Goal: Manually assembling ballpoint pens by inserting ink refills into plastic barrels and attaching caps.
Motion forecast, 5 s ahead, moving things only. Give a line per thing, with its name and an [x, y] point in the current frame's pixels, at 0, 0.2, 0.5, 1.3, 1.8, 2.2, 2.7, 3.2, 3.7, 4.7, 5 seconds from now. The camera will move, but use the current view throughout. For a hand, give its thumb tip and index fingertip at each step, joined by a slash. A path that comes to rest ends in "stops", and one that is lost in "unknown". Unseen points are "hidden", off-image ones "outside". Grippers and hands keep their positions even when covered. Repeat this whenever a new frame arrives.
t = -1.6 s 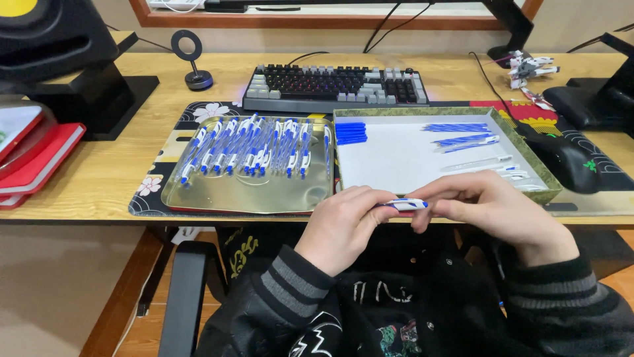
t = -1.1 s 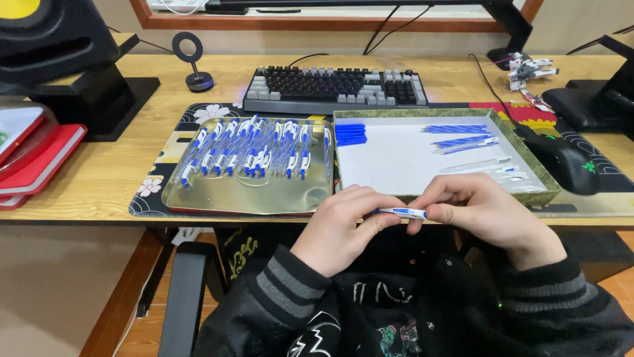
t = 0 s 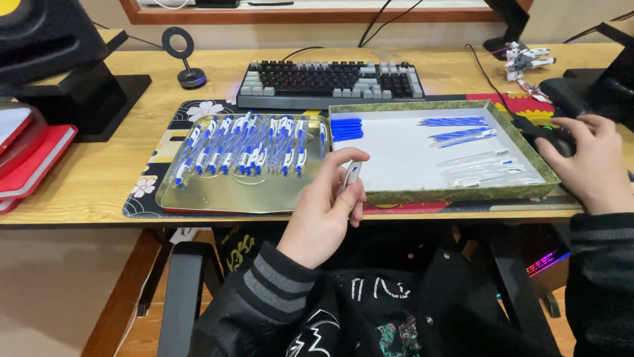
white and blue ballpoint pen: [349, 184] [344, 195] [348, 193] [266, 150] [248, 143] hidden hidden hidden hidden hidden hidden
clear pen barrel with white clip: [474, 157] [474, 157] [474, 157] [474, 157] [474, 157] [474, 157] [474, 157] [474, 157] [467, 163] [386, 153] [353, 128]
left hand: [356, 186]/[370, 160] [350, 172]/[355, 139] [350, 170]/[338, 127] [263, 146]/[261, 140] [243, 149]/[246, 131] [263, 149]/[261, 151] [281, 154]/[267, 133] [308, 163]/[305, 143] [309, 167]/[309, 151] [363, 183]/[371, 166] [331, 163]/[334, 147]
right hand: [541, 143]/[556, 121] [542, 144]/[558, 122] [544, 139]/[557, 113] [544, 141]/[563, 107] [543, 140]/[560, 111] [542, 139]/[559, 112] [546, 109]/[544, 98] [471, 181]/[461, 181] [462, 168]/[457, 167] [401, 141]/[398, 138] [375, 169]/[371, 160]

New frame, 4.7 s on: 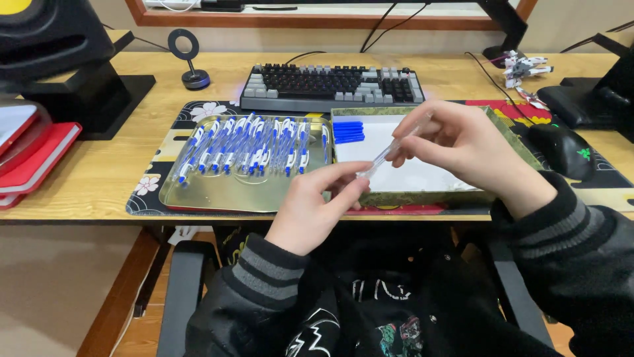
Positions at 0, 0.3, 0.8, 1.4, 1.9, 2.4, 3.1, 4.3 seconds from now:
clear pen barrel with white clip: [394, 146] [359, 127] [359, 134] [362, 135] [362, 143] [357, 142] [349, 149] [356, 191]
left hand: [365, 184]/[372, 168] [334, 163]/[337, 149] [333, 165]/[336, 151] [334, 165]/[339, 153] [338, 169]/[339, 155] [334, 166]/[335, 153] [325, 158]/[327, 144] [370, 194]/[377, 175]
right hand: [402, 143]/[399, 140] [376, 171]/[372, 163] [359, 197]/[363, 193] [373, 192]/[373, 194] [404, 191]/[403, 191] [413, 192]/[413, 191] [407, 182]/[397, 179] [403, 165]/[396, 150]

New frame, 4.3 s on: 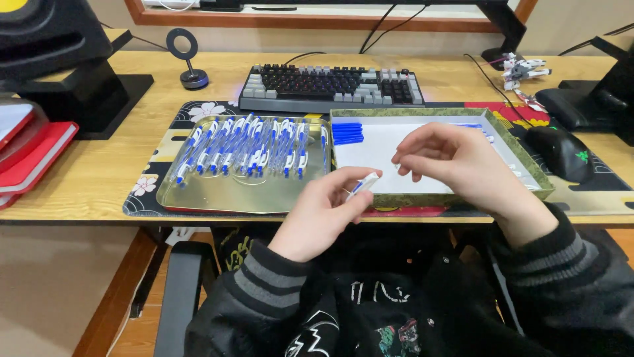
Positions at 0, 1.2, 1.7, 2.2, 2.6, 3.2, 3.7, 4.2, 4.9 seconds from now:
clear pen barrel with white clip: [355, 191] [355, 190] [359, 193] [359, 192] [357, 187] [356, 187] [344, 187] [332, 188] [336, 188]
thin blue ink refill: hidden hidden hidden hidden hidden [445, 141] [430, 123] [400, 159] [401, 158]
left hand: [369, 195]/[376, 175] [368, 186]/[380, 192] [370, 188]/[382, 197] [370, 188]/[382, 196] [365, 182]/[379, 189] [364, 182]/[378, 190] [354, 175]/[368, 175] [355, 179]/[358, 184] [357, 181]/[360, 184]
right hand: [402, 165]/[395, 150] [459, 131]/[459, 129] [469, 135]/[474, 154] [472, 144]/[469, 145] [468, 139]/[462, 139] [458, 151]/[457, 151] [451, 120]/[448, 123] [422, 153]/[414, 153] [418, 155]/[411, 158]

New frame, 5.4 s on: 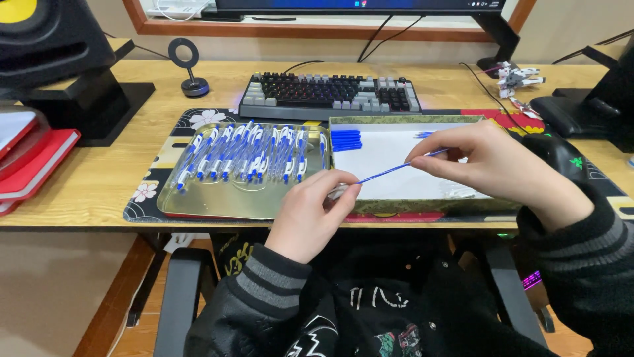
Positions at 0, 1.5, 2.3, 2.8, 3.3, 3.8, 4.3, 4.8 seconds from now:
clear pen barrel with white clip: [336, 193] [337, 197] [336, 206] [338, 206] [347, 210] [351, 209] [343, 204] [344, 205]
blue plastic pen plunger: hidden [347, 149] [355, 140] [419, 169] [413, 198] [400, 196] [387, 183] [383, 189]
left hand: [355, 189]/[359, 187] [360, 192]/[366, 187] [365, 191]/[373, 190] [366, 196]/[379, 198] [379, 202]/[387, 194] [382, 205]/[388, 196] [370, 198]/[372, 189] [371, 202]/[372, 191]
right hand: [415, 165]/[411, 168] [352, 156]/[352, 147] [366, 148]/[338, 119] [424, 169]/[407, 176] [390, 208]/[382, 199] [388, 205]/[373, 189] [410, 178]/[400, 170] [403, 184]/[395, 178]

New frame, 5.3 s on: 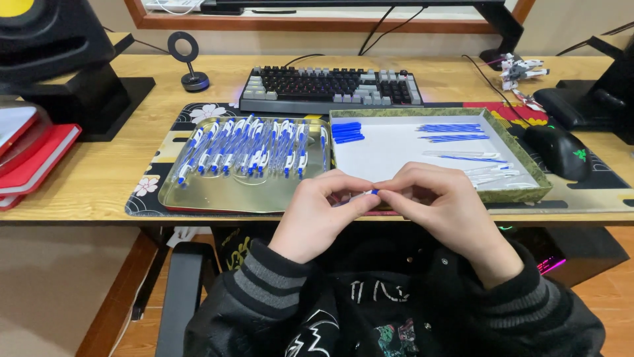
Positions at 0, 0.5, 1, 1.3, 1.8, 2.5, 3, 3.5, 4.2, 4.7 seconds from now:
clear pen barrel with white clip: [352, 198] [369, 195] [375, 204] [369, 201] [380, 199] [379, 203] [381, 195] [353, 183] [255, 148] hidden
left hand: [377, 200]/[375, 185] [376, 202]/[381, 185] [383, 210]/[391, 195] [379, 205]/[389, 190] [381, 204]/[389, 190] [384, 210]/[390, 191] [372, 194]/[385, 190] [353, 185]/[361, 173] [259, 148]/[261, 142] [283, 165]/[279, 165]
right hand: [382, 195]/[377, 191] [408, 182]/[403, 179] [411, 198]/[396, 199] [406, 190]/[390, 192] [427, 164]/[382, 183] [420, 179]/[398, 196] [430, 161]/[383, 186] [435, 157]/[383, 165] [418, 164]/[378, 180] [409, 169]/[380, 182]

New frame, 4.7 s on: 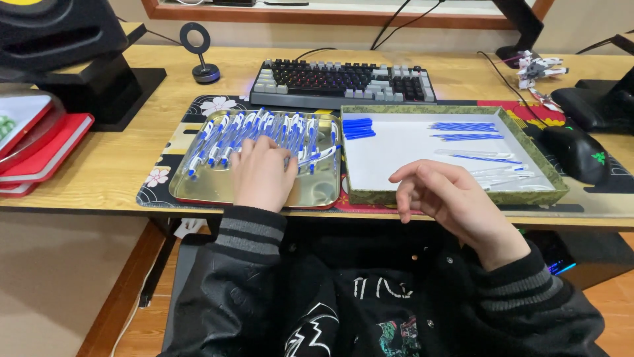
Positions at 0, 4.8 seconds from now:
left hand: [294, 159]/[289, 159] outside
right hand: [424, 167]/[393, 179] [457, 165]/[458, 162]

